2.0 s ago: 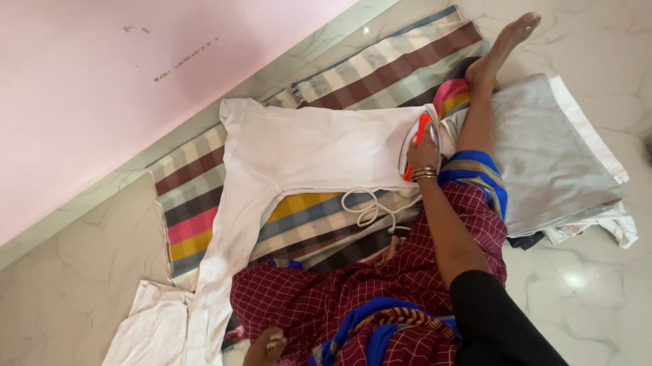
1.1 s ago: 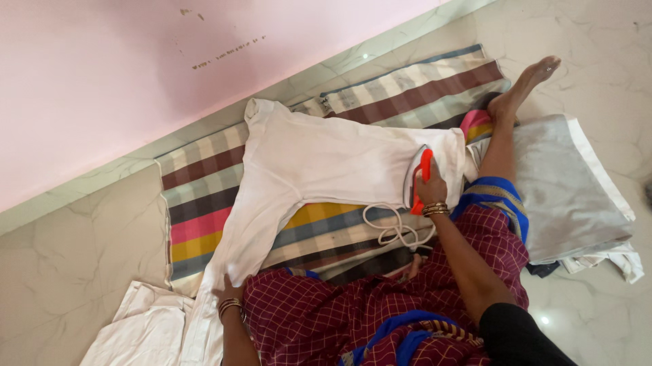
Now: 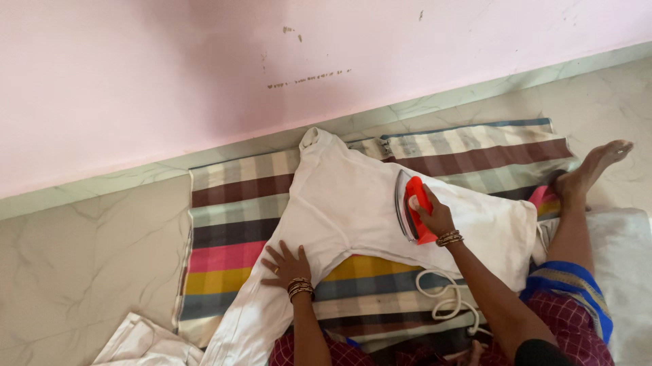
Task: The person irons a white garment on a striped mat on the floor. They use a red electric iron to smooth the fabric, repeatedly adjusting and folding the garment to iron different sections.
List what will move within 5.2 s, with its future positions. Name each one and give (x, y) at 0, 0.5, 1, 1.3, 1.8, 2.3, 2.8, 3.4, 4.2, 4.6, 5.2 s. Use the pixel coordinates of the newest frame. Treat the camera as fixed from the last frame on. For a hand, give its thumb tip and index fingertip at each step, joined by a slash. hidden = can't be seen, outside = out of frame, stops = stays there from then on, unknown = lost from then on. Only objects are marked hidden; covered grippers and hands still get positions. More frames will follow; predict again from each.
red electric iron: (414, 208) (391, 181) (365, 161) (358, 168) (351, 181) (338, 188) (346, 185) (366, 175) (430, 199) (464, 210) (499, 238)
left hand: (301, 245)/(279, 239) (316, 246)/(285, 236) (318, 249)/(287, 237) (318, 249)/(287, 237) (317, 251)/(288, 237) (317, 251)/(289, 237) (318, 253)/(289, 239) (318, 255)/(290, 240) stops
right hand: (415, 206)/(423, 182) (394, 177)/(394, 153) (366, 157)/(368, 135) (360, 164)/(359, 142) (356, 180)/(350, 156) (341, 187)/(335, 164) (349, 182)/(345, 157) (366, 169)/(374, 146) (431, 193)/(448, 172) (468, 205)/(490, 189) (506, 232)/(531, 216)

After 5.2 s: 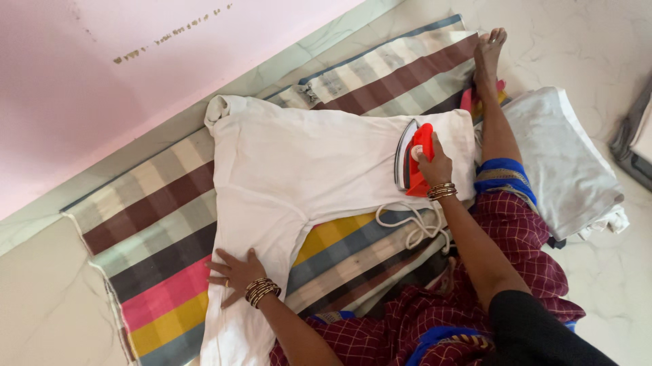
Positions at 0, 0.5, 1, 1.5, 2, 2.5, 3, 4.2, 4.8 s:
red electric iron: (415, 159) (419, 159) (420, 173) (387, 197) (354, 215) (337, 225) (413, 193) (396, 159) (358, 171)
left hand: (253, 250)/(218, 251) (256, 270)/(226, 267) (266, 296)/(236, 287) (268, 301)/(239, 290) (269, 303)/(239, 295) (270, 304)/(237, 296) (284, 289)/(257, 277) (341, 231)/(327, 215) (339, 231)/(323, 215)
right hand: (419, 151)/(434, 129) (419, 154)/(432, 134) (420, 169)/(432, 149) (392, 197)/(383, 171) (361, 215)/(342, 195) (345, 224)/(323, 205) (414, 190)/(418, 167) (395, 154)/(402, 137) (358, 169)/(356, 145)

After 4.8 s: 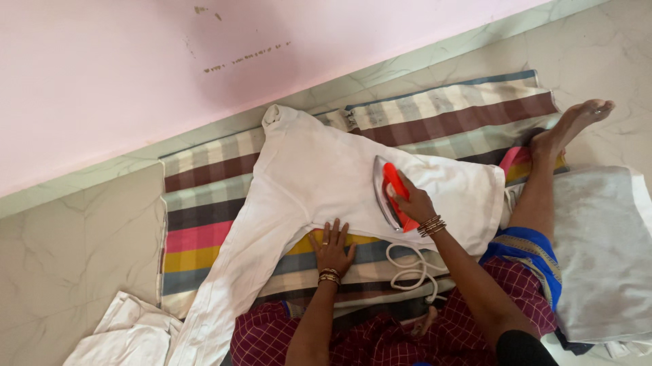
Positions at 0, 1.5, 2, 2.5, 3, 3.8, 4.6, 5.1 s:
red electric iron: (393, 195) (324, 151) (428, 194) (459, 221) (430, 233) (438, 250) (433, 242) (435, 243)
white long-sleeved shirt: (329, 181) (329, 181) (329, 181) (329, 181) (340, 174) (341, 174) (336, 171) (340, 168)
left hand: (354, 244)/(346, 224) (356, 244)/(346, 224) (354, 247)/(346, 227) (348, 246)/(339, 225) (234, 291)/(227, 285) (199, 363)/outside (149, 332)/(151, 343) (197, 353)/(194, 365)
right hand: (393, 193)/(401, 169) (319, 144)/(324, 122) (426, 185)/(444, 167) (462, 216)/(482, 197) (428, 226)/(438, 204) (435, 242)/(450, 219) stops

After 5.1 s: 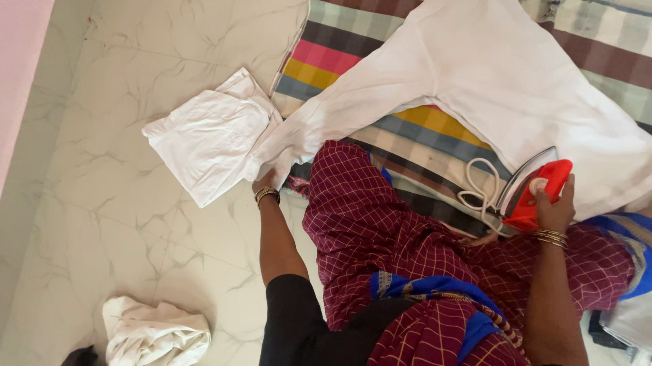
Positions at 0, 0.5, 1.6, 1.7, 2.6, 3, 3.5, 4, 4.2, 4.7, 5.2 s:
red electric iron: (534, 191) (526, 197) (521, 195) (523, 201) (450, 135) (426, 93) (429, 85) (475, 126) (480, 122) (521, 132) (540, 155)
white long-sleeved shirt: (484, 63) (487, 85) (494, 84) (488, 87) stops
left hand: (272, 165)/(265, 174) (310, 96)/(298, 90) (420, 118)/(417, 116) (402, 111)/(398, 114) (409, 123)/(409, 114) (409, 121)/(404, 122) (413, 124)/(403, 119) (430, 128)/(427, 115) (433, 142)/(439, 120) stops
right hand: (539, 188)/(572, 172) (529, 192)/(562, 178) (523, 188)/(556, 178) (526, 191)/(560, 180) (454, 140)/(471, 109) (432, 98)/(444, 67) (435, 87)/(448, 56) (481, 129)/(505, 103) (484, 126)/(511, 100) (526, 131)/(567, 110) (547, 155)/(590, 139)

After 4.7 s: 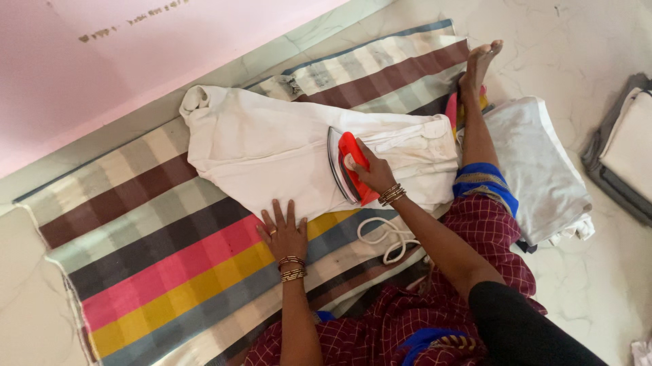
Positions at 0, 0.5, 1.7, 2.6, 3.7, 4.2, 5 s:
red electric iron: (351, 168) (372, 171) (395, 175) (408, 179) (411, 164) (356, 139) (318, 165)
left hand: (306, 220)/(291, 201) (304, 221)/(290, 203) (352, 208)/(332, 186) (342, 223)/(329, 198) (325, 213)/(315, 194) (309, 203)/(289, 177) (302, 193)/(277, 171)
right hand: (354, 165)/(360, 137) (376, 168)/(384, 143) (388, 176)/(392, 151) (407, 176)/(421, 156) (410, 159)/(423, 137) (356, 132)/(361, 108) (321, 160)/(314, 135)

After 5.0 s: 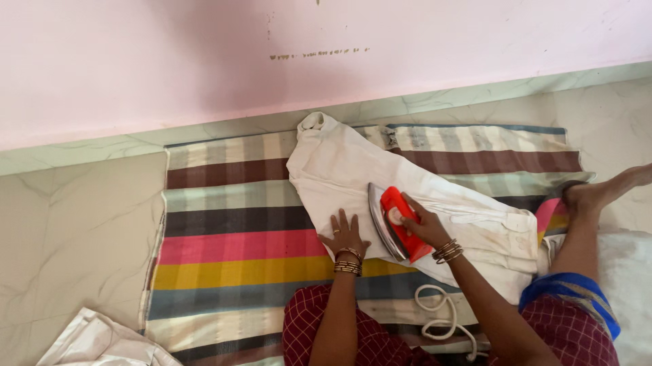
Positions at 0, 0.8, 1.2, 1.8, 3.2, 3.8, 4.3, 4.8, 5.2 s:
red electric iron: (397, 223) (368, 174) (353, 168) (335, 174) (349, 164) (413, 211) (487, 244) (515, 259) (509, 288)
left hand: (371, 244)/(356, 214) (358, 240)/(354, 214) (359, 241)/(354, 216) (360, 236)/(354, 217) (372, 248)/(360, 223) (380, 255)/(361, 221) (378, 257)/(359, 222) (370, 257)/(350, 223) (363, 251)/(344, 224)
right hand: (403, 219)/(404, 194) (371, 169)/(375, 146) (357, 163)/(360, 141) (344, 172)/(339, 147) (350, 157)/(358, 135) (413, 205)/(427, 185) (490, 239)/(512, 223) (521, 253)/(544, 241) (511, 283)/(536, 269)

